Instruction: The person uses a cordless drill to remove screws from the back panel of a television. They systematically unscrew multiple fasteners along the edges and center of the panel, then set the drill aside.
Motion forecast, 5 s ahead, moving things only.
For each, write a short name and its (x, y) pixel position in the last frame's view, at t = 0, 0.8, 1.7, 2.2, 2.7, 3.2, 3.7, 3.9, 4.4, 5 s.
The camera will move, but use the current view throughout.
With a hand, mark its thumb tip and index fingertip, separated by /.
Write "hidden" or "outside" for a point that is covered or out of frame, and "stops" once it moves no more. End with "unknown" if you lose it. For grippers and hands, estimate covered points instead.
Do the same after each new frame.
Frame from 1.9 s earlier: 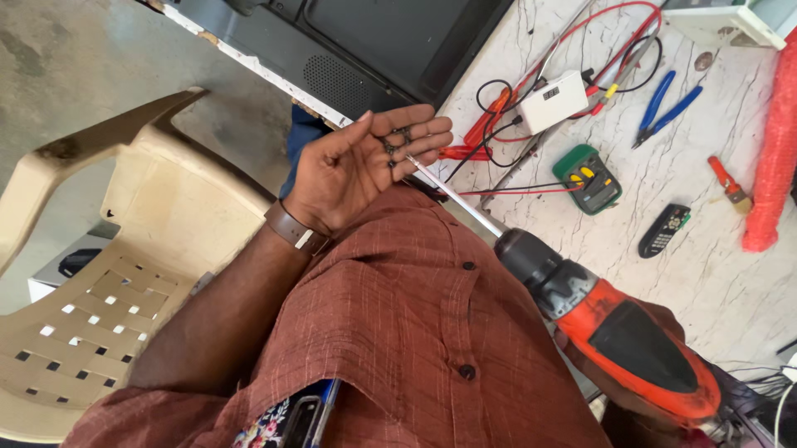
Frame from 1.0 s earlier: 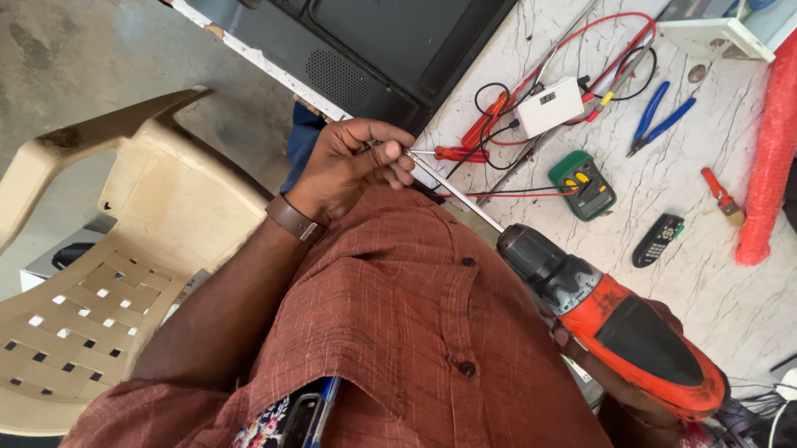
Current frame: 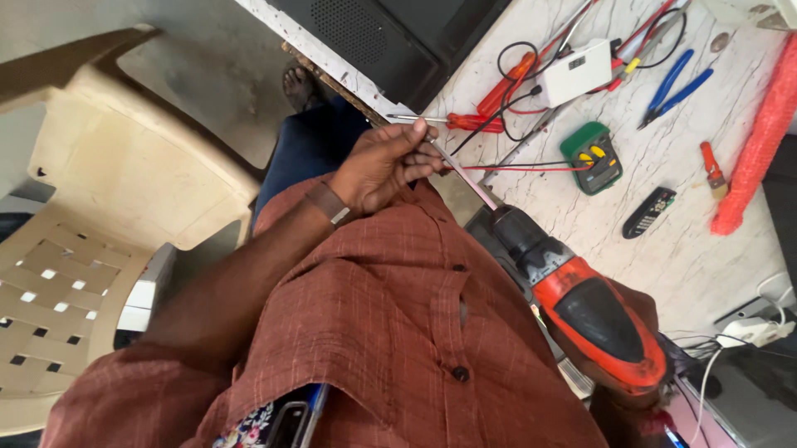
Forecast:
orange and black cordless drill: (578, 299) (540, 254) (529, 248) (534, 246) (635, 302) (574, 305) (579, 288) (594, 280) (582, 283) (550, 283)
left hand: (417, 123)/(434, 138) (435, 136)/(453, 138) (426, 159)/(435, 165) (358, 160)/(379, 160) (374, 150)/(384, 141) (386, 138)/(391, 139) (407, 139)/(416, 154) (392, 132)/(408, 147) (412, 99)/(428, 118) (439, 126)/(455, 134)
right hand: (548, 318)/(570, 292) (533, 283)/(542, 259) (527, 276)/(534, 252) (529, 275)/(535, 246) (595, 329)/(603, 307) (557, 331)/(569, 310) (569, 284)/(589, 270) (601, 272)/(621, 298) (627, 286)/(585, 281) (553, 302)/(559, 275)

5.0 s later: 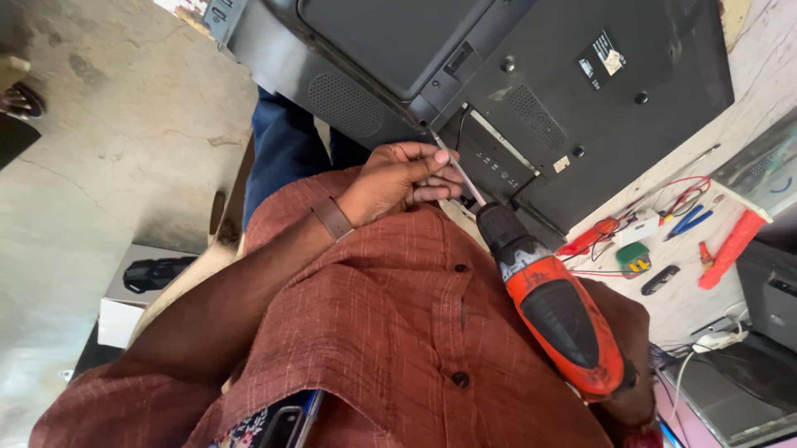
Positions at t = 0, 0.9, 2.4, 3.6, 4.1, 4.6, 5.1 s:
orange and black cordless drill: (550, 301) (523, 269) (678, 337) (633, 343) (629, 336) (613, 317) (606, 301)
handful of small black screws: hidden hidden hidden (458, 176) (449, 174) (438, 172) (426, 175)
left hand: (439, 153)/(455, 158) (437, 149)/(454, 162) (436, 144)/(443, 159) (474, 186)/(485, 174) (449, 154)/(467, 161) (406, 127)/(469, 144) (396, 131)/(464, 149)
right hand: (553, 321)/(559, 293) (525, 301)/(526, 260) (633, 356)/(644, 329) (600, 352)/(617, 331) (598, 364)/(609, 331) (581, 335)/(601, 320) (569, 323)/(597, 306)

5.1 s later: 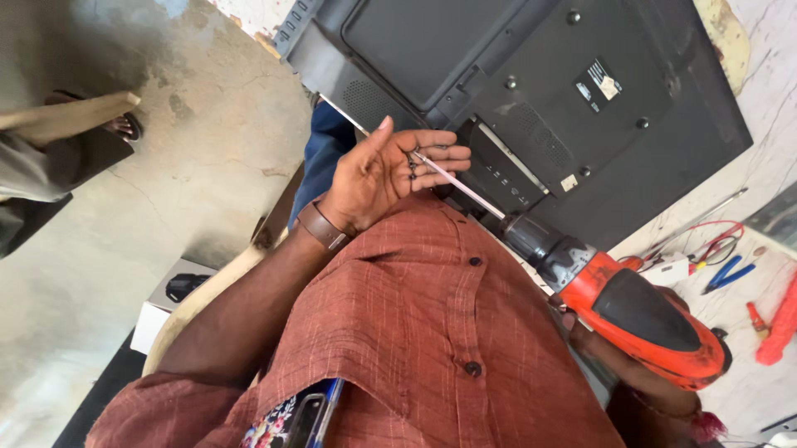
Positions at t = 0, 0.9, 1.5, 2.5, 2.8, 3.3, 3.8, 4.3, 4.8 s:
orange and black cordless drill: (615, 299) (626, 287) (599, 308) (576, 314) (576, 307) (582, 300) (586, 277) (655, 298) (636, 324)
handful of small black screws: (417, 161) hidden hidden hidden hidden hidden hidden (438, 142) (440, 139)
left hand: (385, 115)/(454, 137) (379, 134)/(394, 138) (388, 137)/(403, 144) (500, 161)/(510, 167) (495, 158)/(507, 165) (490, 160)/(501, 170) (482, 172)/(489, 180) (415, 88)/(475, 117) (391, 77)/(479, 101)
right hand: (576, 323)/(606, 304) (588, 318)/(595, 284) (594, 344)/(602, 313) (559, 333)/(573, 307) (559, 331)/(574, 302) (567, 323)/(579, 294) (574, 304)/(579, 276) (599, 314)/(620, 289) (642, 320)/(612, 300)

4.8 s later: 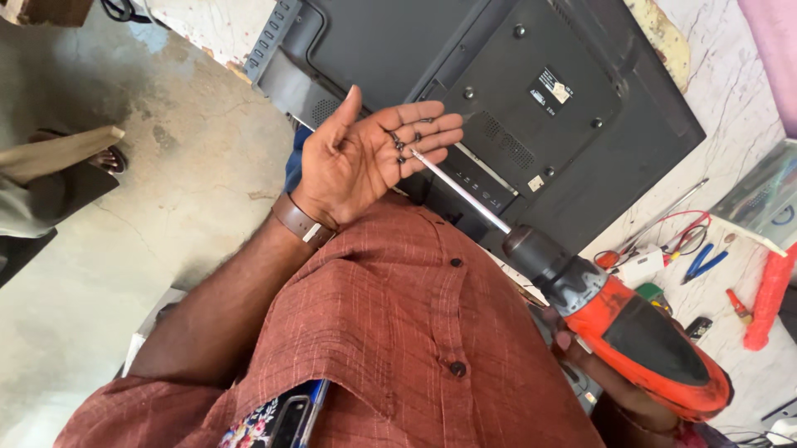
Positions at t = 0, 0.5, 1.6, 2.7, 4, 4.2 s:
orange and black cordless drill: (620, 324) (614, 314) (604, 358) (581, 377) (642, 343) (643, 326)
left hand: (348, 83)/(440, 105) (347, 90)/(436, 111) (455, 147)/(467, 158) (486, 178)/(486, 190) (559, 162)/(566, 167) (561, 162)/(567, 166)
right hand: (626, 319)/(595, 301) (576, 347)/(570, 306) (575, 374)/(582, 334) (565, 391)/(576, 370) (595, 348)/(618, 337) (594, 335)/(612, 320)

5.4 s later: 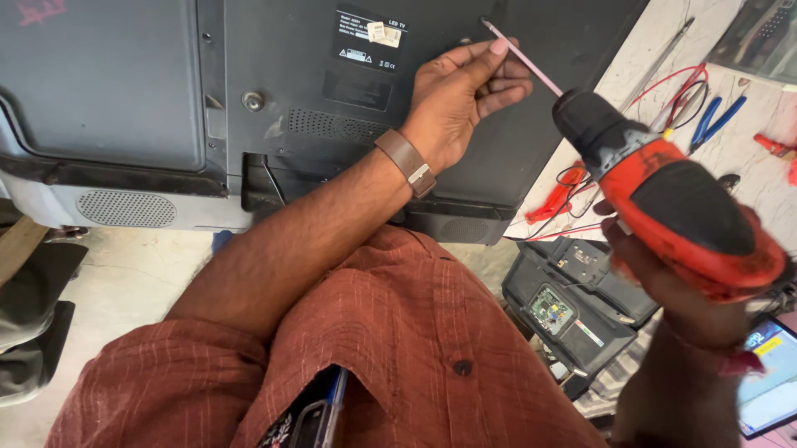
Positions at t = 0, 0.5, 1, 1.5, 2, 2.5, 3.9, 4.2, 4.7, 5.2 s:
orange and black cordless drill: (665, 197) (700, 137) (728, 95) (752, 37) (721, 178) (653, 247) (591, 288) (583, 282) (580, 263) (590, 263)
handful of small black screws: hidden hidden (479, 79) (413, 80) hidden hidden hidden hidden hidden hidden
left hand: (499, 45)/(513, 51) (495, 37)/(513, 45) (478, 33)/(521, 46) (403, 36)/(442, 49) (363, 74)/(388, 74) (410, 59)/(438, 62) (433, 82)/(451, 97) (448, 97)/(467, 109) (453, 100)/(471, 112) (457, 102)/(477, 116)
right hand: (611, 230)/(629, 212) (657, 188)/(664, 159) (681, 159)/(702, 93) (692, 112)/(710, 42) (652, 215)/(676, 169) (602, 283)/(615, 246) (559, 314)/(564, 279) (553, 308)/(561, 275) (556, 290)/(564, 261) (564, 280)/(573, 251)

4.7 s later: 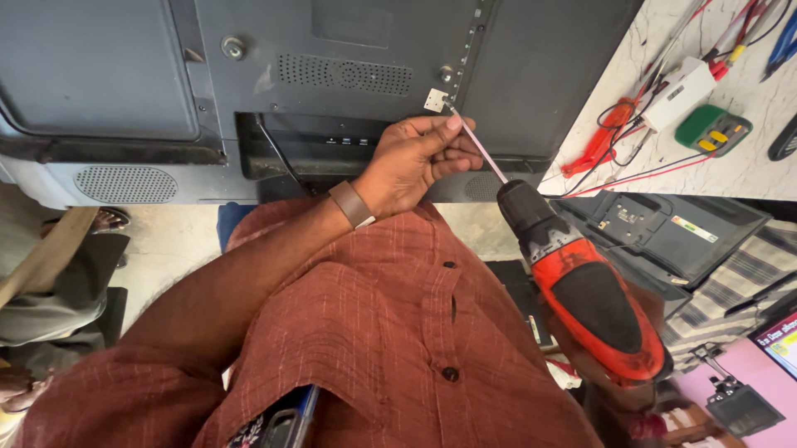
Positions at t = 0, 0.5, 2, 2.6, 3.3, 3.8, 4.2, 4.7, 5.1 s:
orange and black cordless drill: (580, 284) (588, 287) (582, 228) (501, 206) (512, 198) (485, 195) (460, 189) (339, 122) (320, 93)
left hand: (454, 119)/(474, 129) (459, 120)/(480, 133) (302, 99)/(315, 79) (232, 119)/(245, 123) (217, 120)/(231, 122) (215, 109)/(237, 110) (206, 81)/(235, 79) (217, 40)/(246, 40) (225, 39)/(256, 38)
right hand: (555, 310)/(564, 281) (561, 303)/(572, 274) (561, 261)/(556, 225) (486, 250)/(485, 210) (490, 244)/(477, 212) (464, 256)/(459, 208) (442, 225)/(435, 195) (335, 159)/(328, 129) (322, 143)/(316, 124)

